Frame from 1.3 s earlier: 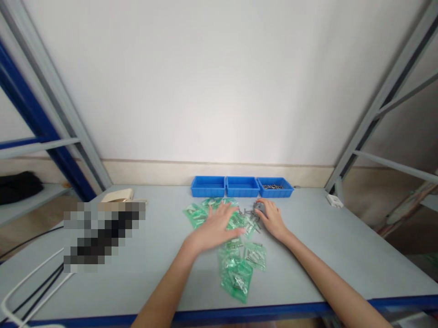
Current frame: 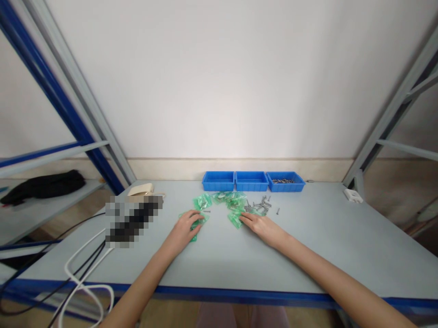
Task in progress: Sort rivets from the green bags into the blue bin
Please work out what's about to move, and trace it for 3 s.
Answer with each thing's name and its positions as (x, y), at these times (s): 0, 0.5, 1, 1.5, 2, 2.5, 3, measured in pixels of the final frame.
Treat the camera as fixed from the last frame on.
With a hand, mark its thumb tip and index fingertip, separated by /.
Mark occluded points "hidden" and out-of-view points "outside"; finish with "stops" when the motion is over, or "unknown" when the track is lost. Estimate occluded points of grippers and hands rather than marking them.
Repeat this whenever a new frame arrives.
large green bag of rivets: (194, 231) (192, 237) (192, 240) stops
silver rivet: hidden hidden (213, 212) (254, 234) hidden hidden hidden
left hand: (201, 224)/(205, 220) (197, 218)/(190, 203) (203, 225)/(200, 210) (194, 217)/(195, 215) (199, 222)/(200, 221) (203, 223)/(204, 224) (205, 229)/(202, 229)
right hand: (253, 223)/(237, 217) (194, 199)/(185, 192) (212, 213)/(211, 213) (263, 196)/(262, 195) (257, 240)/(239, 231) (270, 215)/(260, 214) (253, 230)/(243, 232)

